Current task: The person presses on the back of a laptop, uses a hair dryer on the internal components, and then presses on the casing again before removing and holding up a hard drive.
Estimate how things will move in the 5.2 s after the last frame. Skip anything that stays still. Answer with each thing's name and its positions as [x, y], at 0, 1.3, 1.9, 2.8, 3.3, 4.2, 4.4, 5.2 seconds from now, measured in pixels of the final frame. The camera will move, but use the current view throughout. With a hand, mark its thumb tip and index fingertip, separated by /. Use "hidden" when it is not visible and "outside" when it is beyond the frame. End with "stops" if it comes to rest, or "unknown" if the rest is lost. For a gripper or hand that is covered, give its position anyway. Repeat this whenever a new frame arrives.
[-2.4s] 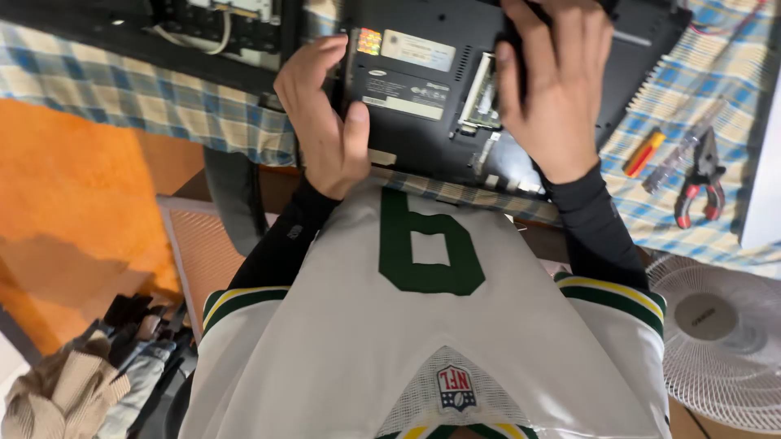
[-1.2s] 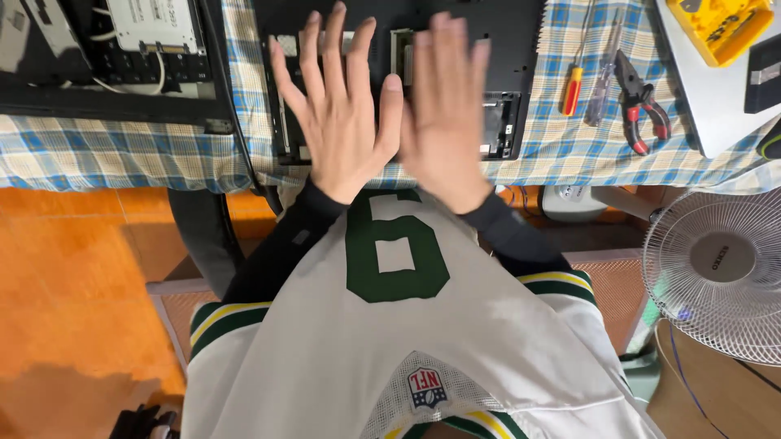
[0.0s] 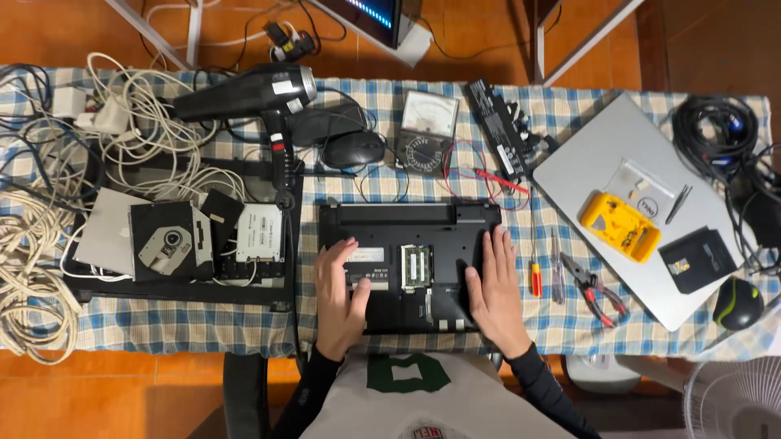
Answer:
left hand: [364, 277]/[351, 245] [367, 175]/[343, 146] [352, 154]/[345, 182] [404, 198]/[404, 198] [394, 227]/[392, 220] [362, 271]/[350, 236] [358, 276]/[346, 240] [389, 288]/[375, 251]
right hand: [471, 270]/[488, 235] [459, 180]/[473, 147] [465, 154]/[478, 179] [445, 181]/[448, 201] [427, 237]/[422, 226] [443, 254]/[447, 215] [447, 271]/[462, 230] [392, 290]/[405, 245]

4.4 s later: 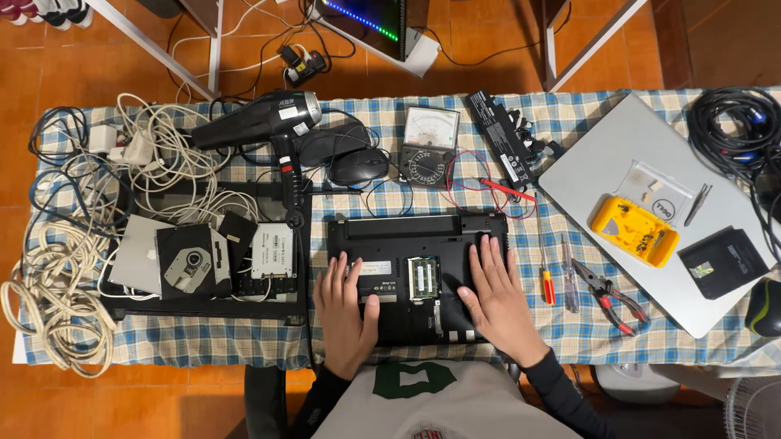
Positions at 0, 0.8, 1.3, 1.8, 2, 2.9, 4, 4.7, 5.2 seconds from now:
screwdriver with yellow and red handle: [545, 271] [545, 271] [545, 271] [545, 271] [545, 271] [545, 271] [577, 275] outside hidden
left hand: [371, 298]/[358, 263] [403, 309]/[387, 272] [403, 306]/[391, 269] [338, 191]/[335, 178] [333, 208]/[332, 202] [366, 214]/[365, 209] [386, 301]/[367, 268] [370, 286]/[349, 254] [382, 261]/[357, 237]
right hand: [460, 289]/[473, 247] [406, 310]/[416, 265] [404, 306]/[416, 261] [395, 295]/[409, 253] [398, 291]/[411, 248] [570, 291]/[589, 284] [570, 278]/[585, 276] outside unknown

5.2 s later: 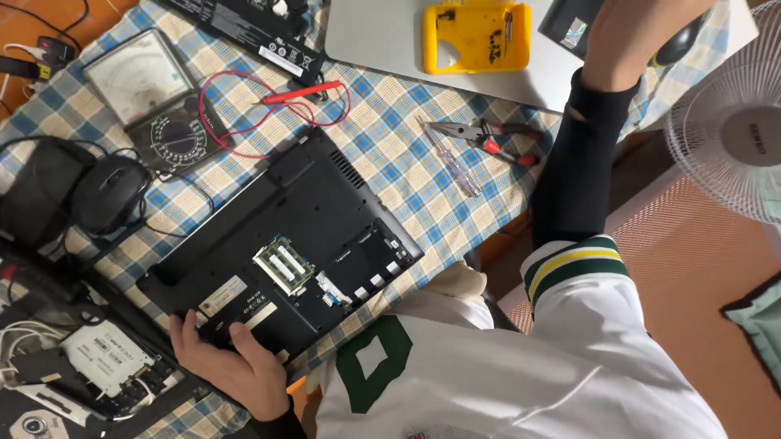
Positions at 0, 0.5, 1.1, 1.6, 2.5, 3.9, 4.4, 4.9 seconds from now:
left hand: [235, 322]/[192, 315] [325, 255]/[297, 218] [376, 236]/[364, 203] [364, 211]/[349, 179] [371, 227]/[326, 189] [285, 350]/[231, 338] [263, 350]/[208, 337] [229, 385]/[155, 373]

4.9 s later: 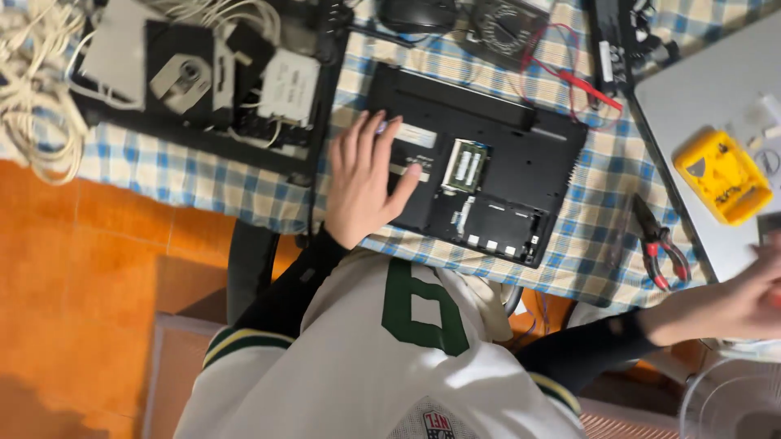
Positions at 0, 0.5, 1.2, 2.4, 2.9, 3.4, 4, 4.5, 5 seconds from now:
screwdriver with yellow and red handle: hidden [626, 203] hidden [588, 211] stops
left hand: [414, 168]/[392, 118] [379, 204]/[368, 177] [335, 190]/[328, 177] [157, 177]/[147, 170] [329, 204]/[326, 182] [347, 207]/[344, 190] [353, 210]/[354, 191] [356, 210]/[359, 193] [357, 211]/[360, 194]
right hand: outside/[776, 260] [619, 212]/[614, 233] [589, 205]/[594, 203] [521, 189]/[501, 188] [484, 174]/[487, 158] [478, 182]/[476, 166] stops

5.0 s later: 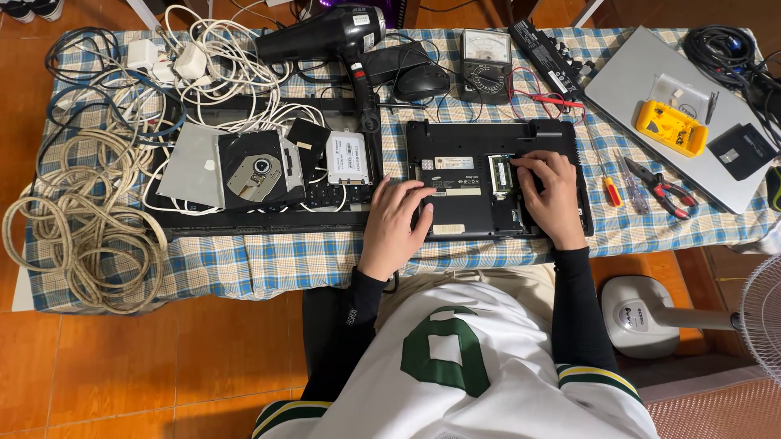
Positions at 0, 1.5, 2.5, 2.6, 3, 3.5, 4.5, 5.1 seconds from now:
black hair dryer: [336, 38] [336, 38] [336, 38] [336, 38] [336, 38] [336, 38] [327, 34] outside
left hand: [430, 207]/[430, 192] [430, 208]/[430, 194] [430, 207]/[431, 192] [430, 205]/[431, 192] [424, 166]/[425, 159] [367, 179]/[370, 171] [356, 182]/[360, 174] [358, 187]/[361, 178]
right hand: [520, 170]/[515, 163] [521, 170]/[515, 162] [522, 170]/[515, 162] [522, 170]/[516, 163] [519, 174]/[513, 165] [522, 158]/[515, 150] [338, 82]/[364, 41] [355, 49]/[373, 32]

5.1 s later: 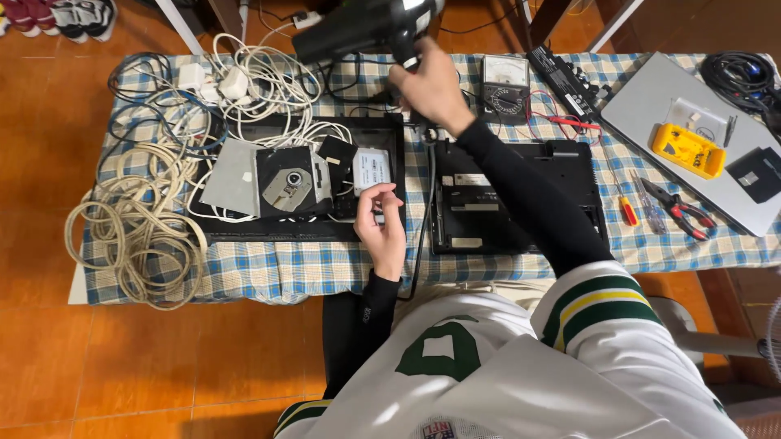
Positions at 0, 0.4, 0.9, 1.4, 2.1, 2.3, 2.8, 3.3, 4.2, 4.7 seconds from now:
black hair dryer: [383, 24] [530, 95] [672, 223] [731, 220] [668, 233] [652, 231] [674, 237] [676, 241] [660, 240] [671, 239]
left hand: [390, 197]/[394, 188] [389, 197]/[391, 188] [407, 195]/[408, 189] [411, 189]/[415, 185] [451, 199]/[452, 187] stops
right hand: [393, 70]/[410, 55] [517, 156]/[530, 125] [622, 264]/[630, 268] [672, 259]/[684, 261] [617, 261]/[626, 266] [608, 258]/[610, 255] [615, 266]/[615, 265] [631, 273]/[632, 271] [618, 270]/[618, 269] [628, 270]/[628, 266]

